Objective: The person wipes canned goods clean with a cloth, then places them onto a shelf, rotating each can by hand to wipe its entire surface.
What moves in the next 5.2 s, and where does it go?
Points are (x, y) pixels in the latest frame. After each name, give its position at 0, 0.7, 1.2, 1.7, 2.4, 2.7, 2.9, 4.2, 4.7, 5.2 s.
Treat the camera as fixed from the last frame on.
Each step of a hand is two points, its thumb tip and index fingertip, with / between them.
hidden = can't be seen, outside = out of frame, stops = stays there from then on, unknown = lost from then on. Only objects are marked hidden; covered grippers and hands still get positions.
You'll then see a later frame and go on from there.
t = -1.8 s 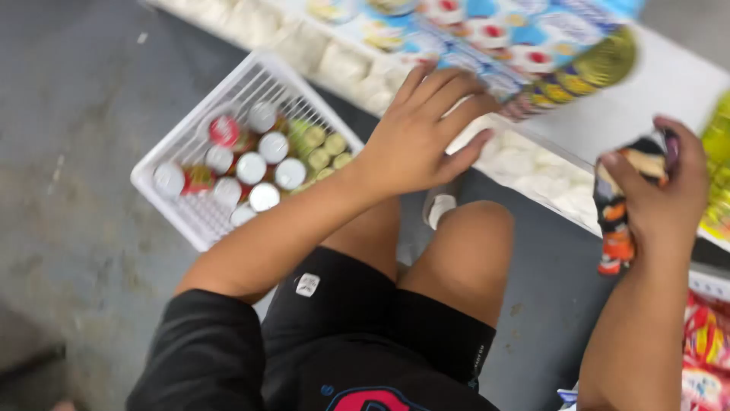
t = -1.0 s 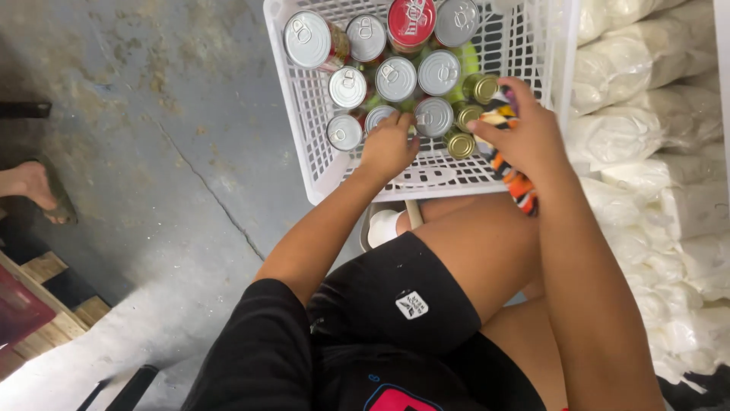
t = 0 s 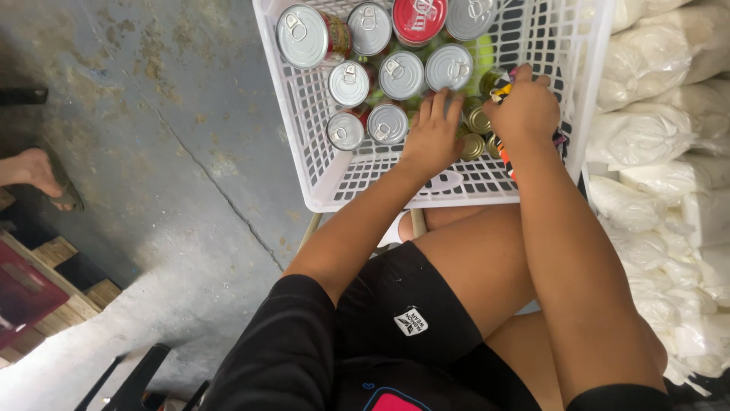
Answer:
orange, black and white patterned cloth: (504, 108) (509, 104) (511, 103) (604, 198) outside outside outside outside outside outside
wide can with red pull-tab lid: (419, 21) (419, 21) (434, 29) (584, 200) outside outside outside outside outside outside
left hand: (459, 143)/(460, 93) (443, 53)/(379, 7) (448, 45)/(390, 1) (572, 185)/(544, 118) outside outside outside outside outside outside
right hand: (487, 109)/(525, 73) (480, 107)/(510, 69) (483, 110)/(521, 69) (681, 174)/(631, 148) outside outside outside outside outside outside

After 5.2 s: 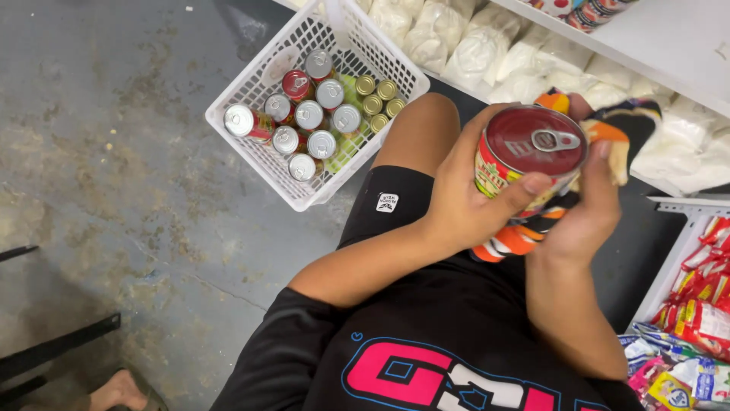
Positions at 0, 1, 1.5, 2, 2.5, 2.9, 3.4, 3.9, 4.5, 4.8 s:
orange, black and white patterned cloth: (587, 154) (567, 215) (546, 225) (549, 217) (510, 231) (509, 233) (523, 227) (559, 234) (602, 211) (666, 222)
wide can with red pull-tab lid: (530, 158) (557, 138) (518, 143) (524, 166) (531, 158) (526, 148) (511, 129) (479, 129) (513, 206) (522, 227)
left hand: (542, 184)/(512, 116) (581, 189)/(524, 87) (547, 196)/(492, 99) (537, 217)/(515, 117) (540, 213)/(519, 108) (535, 203)/(513, 97) (519, 175)/(491, 90) (491, 144)/(471, 86) (531, 208)/(513, 160) (517, 186)/(520, 178)
right hand: (608, 150)/(582, 110) (630, 185)/(603, 142) (613, 164)/(585, 139) (584, 154)/(573, 136) (555, 172)/(541, 151) (567, 179)/(547, 155) (564, 175)/(548, 163) (591, 181)/(563, 171) (616, 271)/(575, 180) (689, 245)/(601, 191)

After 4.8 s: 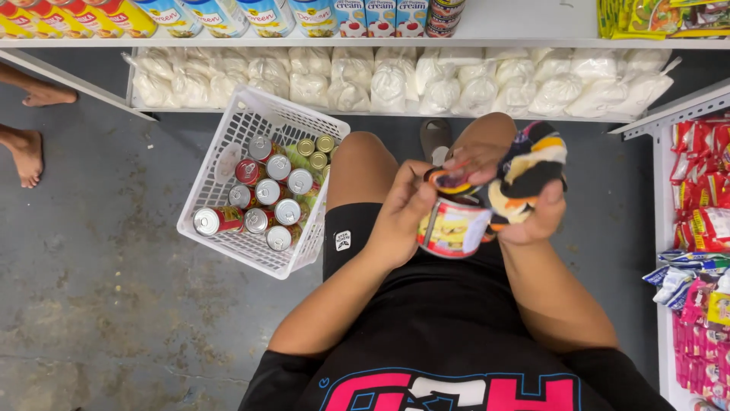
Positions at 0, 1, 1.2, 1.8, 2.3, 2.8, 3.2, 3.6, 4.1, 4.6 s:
orange, black and white patterned cloth: (522, 177) (518, 161) (441, 154) (518, 171) (465, 132) (457, 238) (457, 225) (465, 229) (488, 202) (461, 233)
wide can with red pull-tab lid: (453, 219) (456, 208) (446, 210) (452, 207) (430, 184) (435, 172) (421, 152) (442, 163) (422, 174) (445, 183)
left hand: (429, 188)/(437, 179) (415, 156)/(459, 168) (423, 169)/(436, 148) (402, 160)/(461, 161) (468, 225)/(403, 153) (468, 199)/(405, 131) (465, 182)/(391, 121) (474, 197)/(415, 122) (446, 216)/(413, 131) (462, 228)/(444, 137)
right hand: (538, 191)/(474, 171) (542, 151)/(505, 142) (426, 163)/(463, 143) (527, 186)/(487, 149) (506, 131)/(460, 119) (487, 154)/(459, 146) (489, 138)/(460, 126) (488, 143)/(465, 133) (497, 141)/(464, 126) (459, 163)/(437, 160)

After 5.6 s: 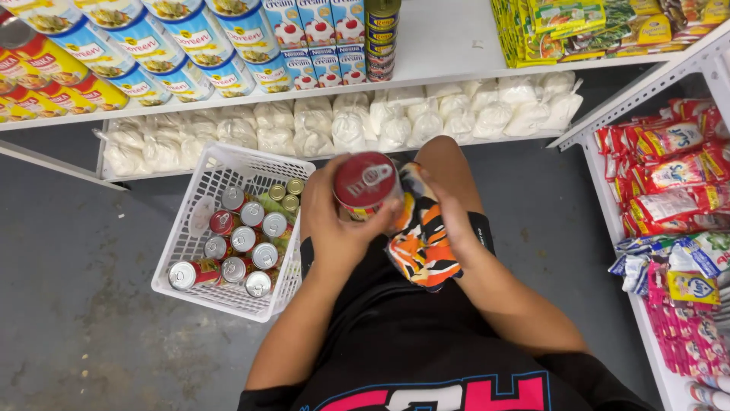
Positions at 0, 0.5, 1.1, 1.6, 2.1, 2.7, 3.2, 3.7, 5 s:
orange, black and white patterned cloth: (422, 234) (430, 207) (431, 182) (427, 182) (441, 203) (444, 243) (437, 246) (447, 201) (444, 189)
wide can with red pull-tab lid: (367, 186) (355, 189) (386, 215) (407, 228) (386, 194) (409, 212) (407, 196) (395, 188) (393, 192)
left hand: (394, 204)/(346, 158) (374, 203)/(325, 158) (394, 220)/(364, 185) (418, 220)/(394, 201) (409, 206)/(367, 161) (448, 242)/(383, 180) (448, 223)/(376, 169) (426, 203)/(376, 163) (400, 189)/(390, 158)
right hand: (420, 172)/(395, 182) (458, 163)/(422, 166) (409, 201)/(400, 176) (413, 189)/(406, 175) (454, 194)/(431, 164) (438, 165)/(418, 174) (437, 161)/(422, 158) (434, 199)/(434, 160) (444, 183)/(439, 148)

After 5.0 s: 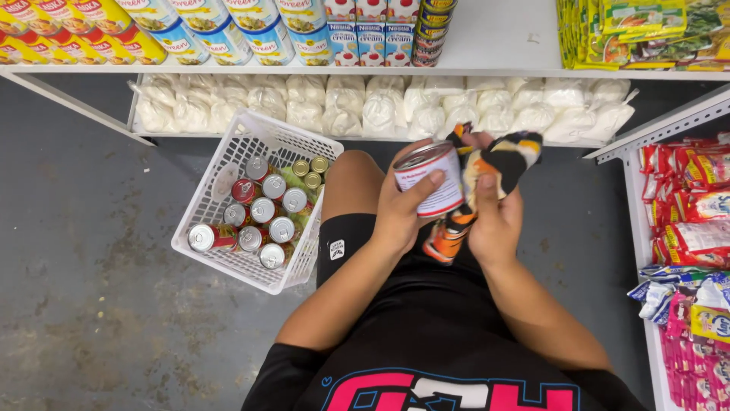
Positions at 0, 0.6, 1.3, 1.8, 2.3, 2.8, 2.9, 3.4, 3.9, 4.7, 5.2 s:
orange, black and white patterned cloth: (485, 183) (482, 191) (485, 238) (470, 257) (468, 236) (472, 220) (481, 214) (477, 229) (450, 187) (525, 172) (528, 83)
wide can with red pull-tab lid: (429, 179) (430, 163) (468, 199) (453, 200) (431, 165) (426, 162) (443, 178) (460, 180) (411, 149) (481, 144) (494, 49)
left hand: (438, 176)/(430, 144) (439, 186)/(410, 134) (481, 239)/(448, 167) (481, 236)/(429, 173) (464, 203)/(402, 135) (462, 191)/(402, 139) (479, 212)/(422, 149) (470, 217)/(436, 143) (429, 151)/(408, 129) (483, 162)/(464, 130) (488, 106)/(475, 58)
right hand: (487, 176)/(485, 139) (490, 183)/(486, 149) (513, 161)/(475, 156) (482, 184)/(463, 177) (483, 165)/(463, 158) (493, 153)/(468, 146) (499, 148)/(468, 145) (485, 150)/(467, 149) (442, 184)/(455, 154) (486, 174)/(498, 138) (492, 102)/(510, 59)

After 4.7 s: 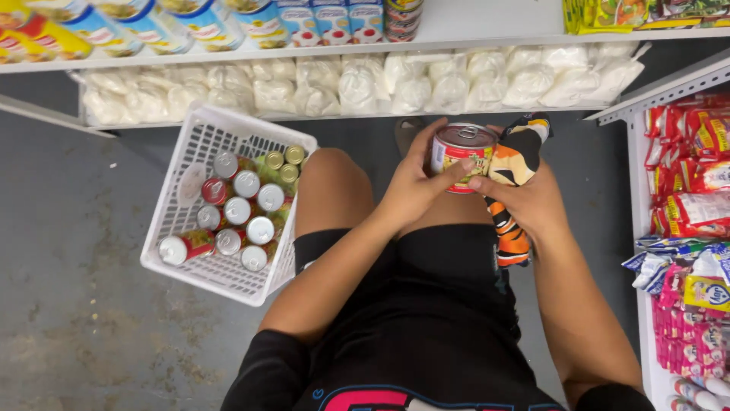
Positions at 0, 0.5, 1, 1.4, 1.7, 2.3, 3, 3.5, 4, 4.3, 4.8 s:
orange, black and white patterned cloth: (516, 177) (525, 58) (511, 44) (504, 39) (501, 40) (499, 43) (486, 41) (535, 87) (303, 115) (283, 172) (302, 166)
wide can with red pull-tab lid: (462, 158) (482, 23) (468, 7) (460, 3) outside (445, 10) (440, 10) (435, 17) hidden hidden hidden
left hand: (468, 167)/(447, 123) (477, 88)/(462, 27) (471, 53)/(444, 9) (467, 48)/(434, 30) (476, 48)/(433, 17) (451, 52)/(430, 41) (442, 46)/(425, 40) (420, 63)/(408, 56) (287, 204)/(296, 180) (241, 216)/(252, 195) (279, 186)/(267, 188)
right hand: (471, 180)/(486, 134) (481, 84)/(503, 27) (478, 66)/(497, 37) (471, 47)/(484, 21) (469, 44)/(479, 17) (464, 49)/(477, 15) (456, 52)/(472, 19) (507, 44)/(512, 54) (291, 143)/(282, 115) (290, 182)/(271, 163) (291, 180)/(289, 158)

